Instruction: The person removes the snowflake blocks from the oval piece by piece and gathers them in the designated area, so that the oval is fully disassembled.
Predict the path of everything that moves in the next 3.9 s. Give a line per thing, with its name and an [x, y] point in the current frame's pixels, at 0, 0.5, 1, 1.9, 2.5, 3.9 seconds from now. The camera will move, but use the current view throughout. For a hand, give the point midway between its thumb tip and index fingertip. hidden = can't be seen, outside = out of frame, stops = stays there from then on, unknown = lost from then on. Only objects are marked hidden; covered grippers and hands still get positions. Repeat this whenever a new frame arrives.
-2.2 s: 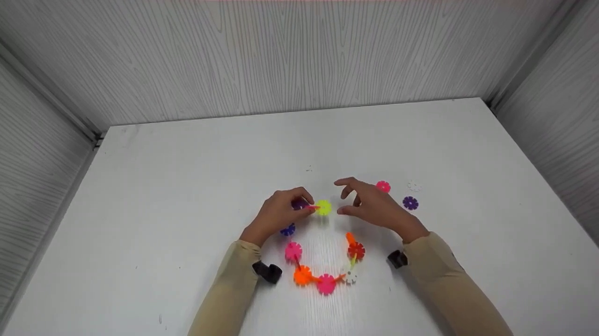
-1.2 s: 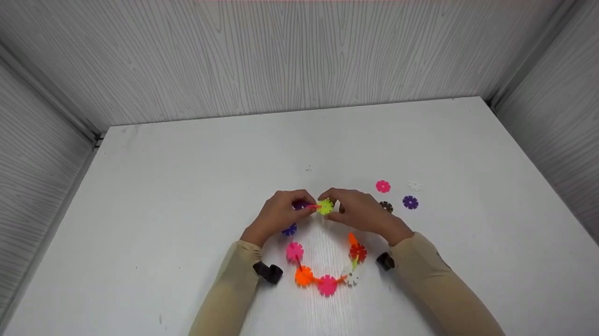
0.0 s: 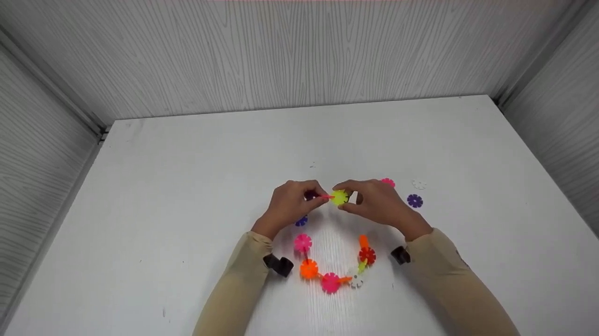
chain of interlocked snowflake blocks: [309, 270] [310, 268] [302, 264] [288, 257] stops
yellow snowflake block: [339, 197] [342, 196] [369, 186] [411, 171] [407, 174] [401, 189]
pink snowflake block: [328, 197] [330, 196] [320, 193] [303, 188] [308, 191] [318, 193]
purple snowflake block: [310, 196] [314, 195] [305, 192] [290, 189] [296, 191] [304, 193]
blue snowflake block: [301, 221] [303, 220] [295, 217] [280, 213] [286, 214] [289, 215]

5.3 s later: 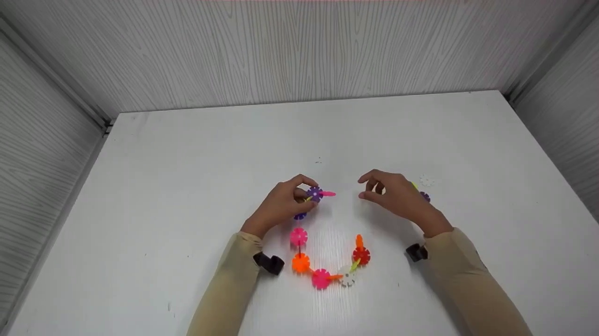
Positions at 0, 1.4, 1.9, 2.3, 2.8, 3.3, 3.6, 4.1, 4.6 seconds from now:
chain of interlocked snowflake blocks: [300, 263] [302, 263] [291, 259] stops
pink snowflake block: [328, 194] [338, 187] [403, 177] [409, 179] [424, 182] [431, 191] [436, 195] stops
purple snowflake block: [314, 194] [314, 194] [305, 191] stops
yellow snowflake block: [308, 200] [307, 199] [298, 195] stops
blue snowflake block: [299, 216] [299, 216] [290, 213] stops
left hand: [314, 192] [310, 191] [303, 188] stops
right hand: [356, 185] [344, 186] [406, 177] [408, 173] [423, 178] [429, 185] [435, 187] [439, 188] [432, 174]

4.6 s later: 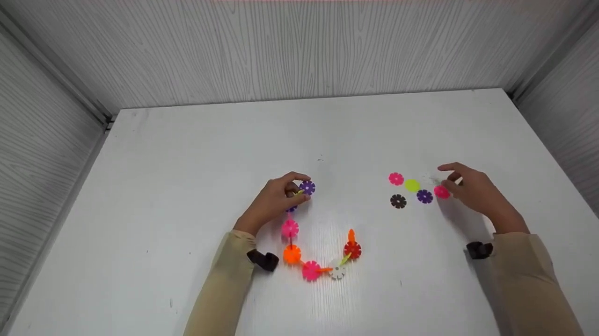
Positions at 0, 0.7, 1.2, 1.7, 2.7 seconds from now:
chain of interlocked snowflake blocks: [292, 254] [291, 253] [287, 251] [283, 250] [275, 241]
purple snowflake block: [307, 188] [311, 188] [318, 190] [320, 191] [342, 185]
blue snowflake block: [292, 208] [295, 207] [295, 196] [296, 195] [289, 189]
right hand: [435, 172] [367, 171] [325, 186] [313, 190] [332, 184]

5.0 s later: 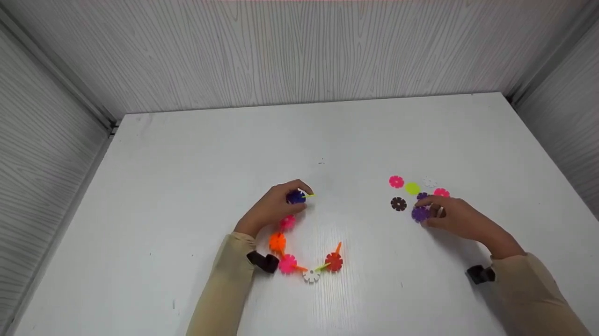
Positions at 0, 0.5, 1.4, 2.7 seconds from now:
yellow snowflake block: [309, 196] [309, 193] [320, 198] [329, 200]
blue snowflake block: [296, 197] [298, 196] [307, 199] [317, 200]
right hand: [416, 212] [415, 211] [384, 190] [327, 197]

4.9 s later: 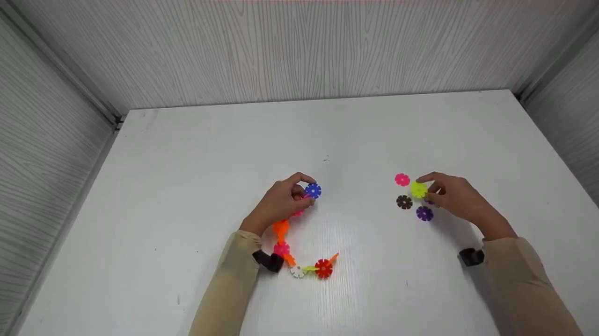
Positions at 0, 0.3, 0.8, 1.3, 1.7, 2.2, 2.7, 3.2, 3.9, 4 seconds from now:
blue snowflake block: [313, 190] [313, 191] [313, 191] [314, 192] [316, 193] [318, 193] [317, 193] [319, 196] stops
right hand: [418, 185] [417, 187] [415, 191] [414, 186] [391, 185] [359, 186] [332, 187] [318, 192] stops

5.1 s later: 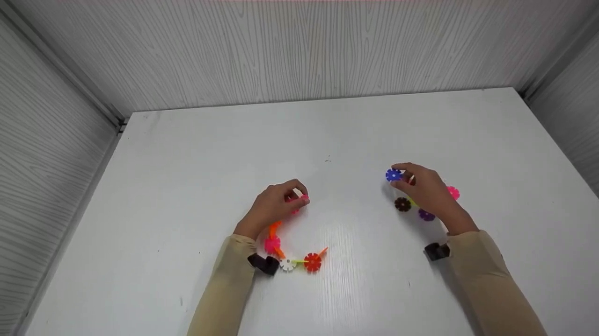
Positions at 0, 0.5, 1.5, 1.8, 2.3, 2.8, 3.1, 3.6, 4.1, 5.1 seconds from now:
chain of interlocked snowflake blocks: [274, 229] [277, 229] [279, 228] [279, 228] [280, 228] [284, 229] [285, 229] stops
blue snowflake block: [394, 175] [392, 179] [388, 188] stops
left hand: [304, 196] [303, 201] [304, 204] [305, 203] [305, 203] [305, 205] [309, 205] [314, 204] stops

